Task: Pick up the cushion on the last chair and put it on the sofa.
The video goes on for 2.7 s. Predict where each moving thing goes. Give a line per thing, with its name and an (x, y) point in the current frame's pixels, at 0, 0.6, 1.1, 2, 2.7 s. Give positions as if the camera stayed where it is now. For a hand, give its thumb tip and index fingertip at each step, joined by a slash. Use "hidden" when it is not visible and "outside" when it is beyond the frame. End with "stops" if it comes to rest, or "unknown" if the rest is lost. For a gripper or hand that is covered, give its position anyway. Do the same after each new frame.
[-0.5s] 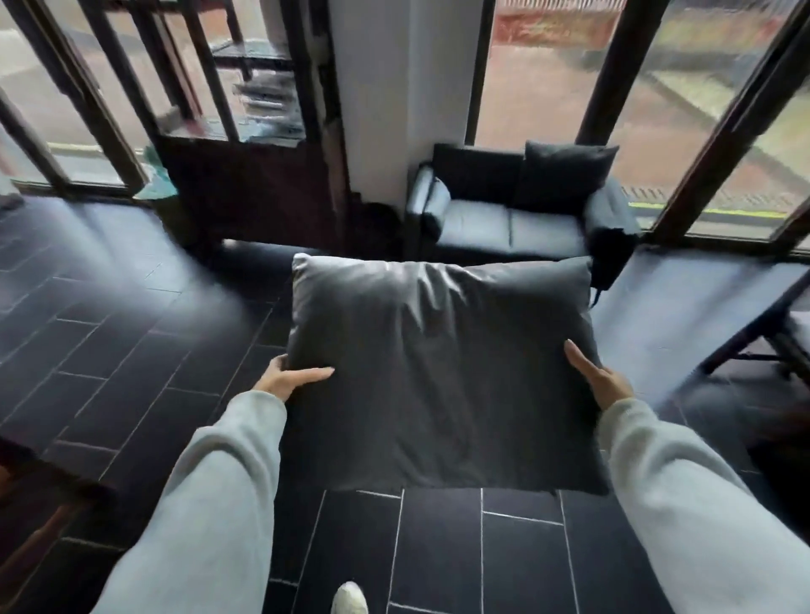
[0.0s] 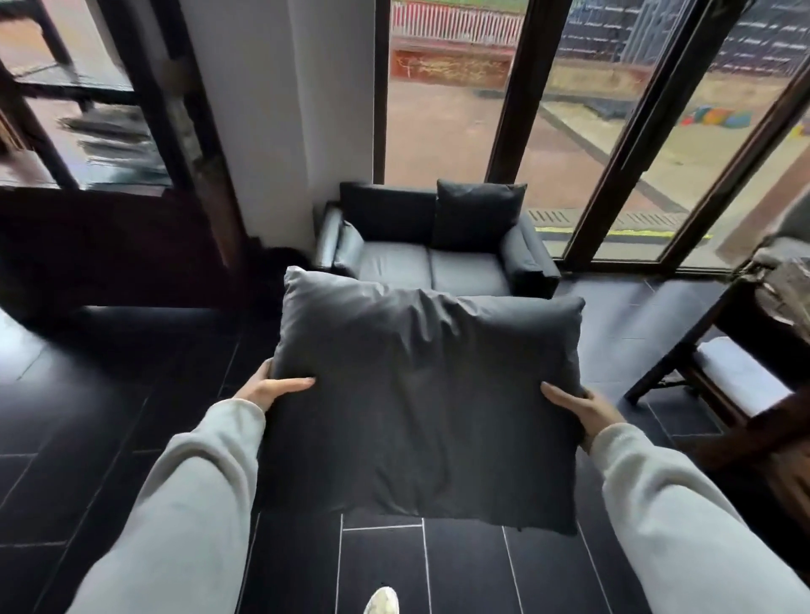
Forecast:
dark gray leather cushion: (424, 403) (445, 269) (428, 184) (390, 168) (387, 204)
left hand: (317, 384)/(302, 362) (379, 257)/(368, 250) (381, 170)/(367, 171) (358, 169)/(350, 163) (356, 211)/(349, 205)
right hand: (537, 392)/(542, 386) (520, 257)/(523, 271) (481, 176)/(485, 186) (426, 174)/(433, 171) (419, 209)/(426, 203)

